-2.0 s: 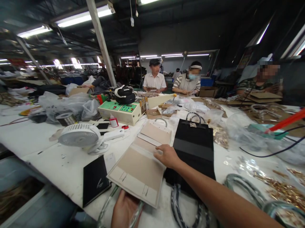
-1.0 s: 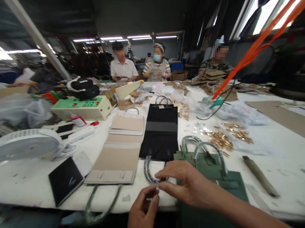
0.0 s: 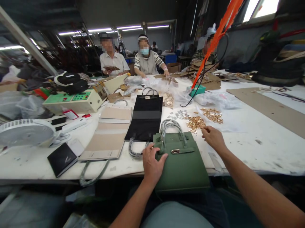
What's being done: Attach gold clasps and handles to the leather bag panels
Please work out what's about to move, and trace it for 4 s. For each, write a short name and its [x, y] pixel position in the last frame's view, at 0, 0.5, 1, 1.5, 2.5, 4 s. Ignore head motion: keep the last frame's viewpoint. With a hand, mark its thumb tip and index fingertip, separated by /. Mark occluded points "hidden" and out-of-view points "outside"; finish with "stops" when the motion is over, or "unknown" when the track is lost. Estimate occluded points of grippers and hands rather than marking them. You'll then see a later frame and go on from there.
green bag panel with beige lining and handles: [180, 161] [177, 163] [174, 163] [172, 160] [175, 159] [179, 161]
small gold clasp: [202, 129] [170, 151] [162, 151] [158, 154] [158, 148] hidden
small gold clasp: hidden hidden hidden hidden [193, 130] [193, 143]
left hand: [163, 154]/[159, 151] [159, 153]/[157, 154] [154, 152]/[156, 150] [153, 152]/[155, 152] [155, 145]/[153, 141] [184, 147]/[181, 139]
right hand: [202, 130]/[201, 131] [169, 154]/[169, 155] [164, 155]/[163, 152] [158, 156]/[158, 156] [194, 131]/[194, 128] [194, 146]/[193, 143]

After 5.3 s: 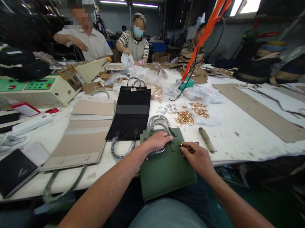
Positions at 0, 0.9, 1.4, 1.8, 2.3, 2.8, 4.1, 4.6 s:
green bag panel with beige lining and handles: [167, 163] [167, 162] [166, 163] [168, 166] [166, 157] [166, 150] [167, 160] [164, 158]
small gold clasp: [182, 145] [178, 145] [177, 143] [184, 140] [179, 137] [175, 133] hidden [166, 139]
small gold fitting: hidden hidden hidden hidden hidden [204, 113] [173, 142] hidden
left hand: [175, 138]/[166, 143] [175, 137]/[168, 142] [176, 142]/[173, 142] [181, 143]/[179, 144] [172, 136]/[168, 136] [172, 131]/[170, 131] [153, 142]/[152, 139] [144, 134]/[147, 131]
right hand: [182, 148]/[181, 145] [179, 148]/[178, 146] [179, 145]/[178, 146] [184, 144]/[184, 139] [178, 136]/[180, 136] [204, 114]/[204, 115] [172, 150]/[171, 149] [167, 138]/[166, 137]

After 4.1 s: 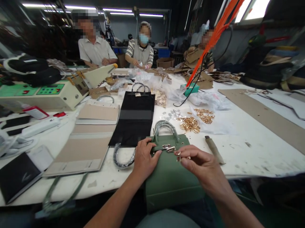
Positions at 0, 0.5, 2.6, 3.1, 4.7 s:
small gold clasp: hidden [151, 149] hidden [157, 151] [158, 151]
small gold clasp: hidden [170, 147] [177, 149] [178, 148] hidden
left hand: [158, 150]/[156, 147] [148, 142]/[151, 139] unknown
right hand: [179, 164]/[178, 162] [172, 148]/[171, 146] [177, 147]/[175, 149] [178, 145]/[177, 149] [174, 152]/[172, 150]

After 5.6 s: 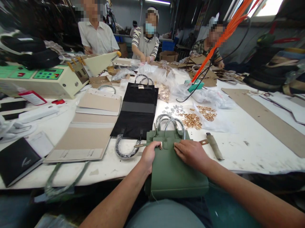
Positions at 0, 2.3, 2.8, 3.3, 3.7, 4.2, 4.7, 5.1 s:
green bag panel with beige lining and handles: [176, 165] [159, 130] [91, 130] [85, 126] stops
green bag panel with strap and handles: hidden hidden [162, 153] [162, 153] [169, 161] [174, 162] [173, 164] [175, 166]
small gold clasp: hidden hidden hidden hidden [197, 124] [203, 126] [203, 128] [184, 136]
left hand: [161, 144]/[167, 145] [127, 154]/[135, 139] [51, 127]/[53, 124] [135, 148]/[131, 137] [151, 146]/[149, 137] [154, 140]/[153, 141] [154, 141]/[149, 137] [151, 141]/[151, 142]
right hand: [176, 147]/[177, 149] [160, 72]/[159, 51] [108, 84]/[107, 74] [175, 115]/[173, 114] [196, 126]/[195, 125] [201, 127]/[202, 125] [202, 131]/[201, 130] [183, 140]/[181, 135]

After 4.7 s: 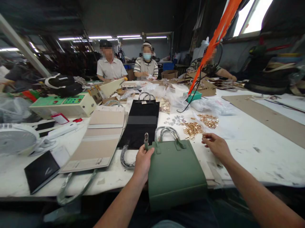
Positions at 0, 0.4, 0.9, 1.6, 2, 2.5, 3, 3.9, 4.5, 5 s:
green bag panel with strap and handles: [175, 172] [177, 175] [175, 174] [177, 173] [177, 174] [175, 176] [170, 167] [175, 175] [175, 178] [179, 175]
small gold clasp: [203, 135] [181, 142] [162, 151] [156, 153] [156, 154] [154, 153] [152, 153] hidden hidden hidden
left hand: [154, 148]/[150, 145] [152, 148]/[153, 150] [151, 151]/[155, 153] [150, 154]/[153, 153] [149, 154]/[152, 153] [148, 155]/[150, 153] [147, 151]/[150, 152] [179, 148]/[184, 143] [193, 136]/[190, 130] [184, 134]/[184, 132]
right hand: [202, 138]/[202, 136] [179, 145]/[179, 141] [160, 154]/[162, 151] [154, 156]/[156, 155] [154, 157]/[155, 155] [154, 155]/[153, 154] [161, 151]/[160, 151] [199, 135]/[195, 138] [178, 150]/[175, 149] [188, 144]/[185, 141]

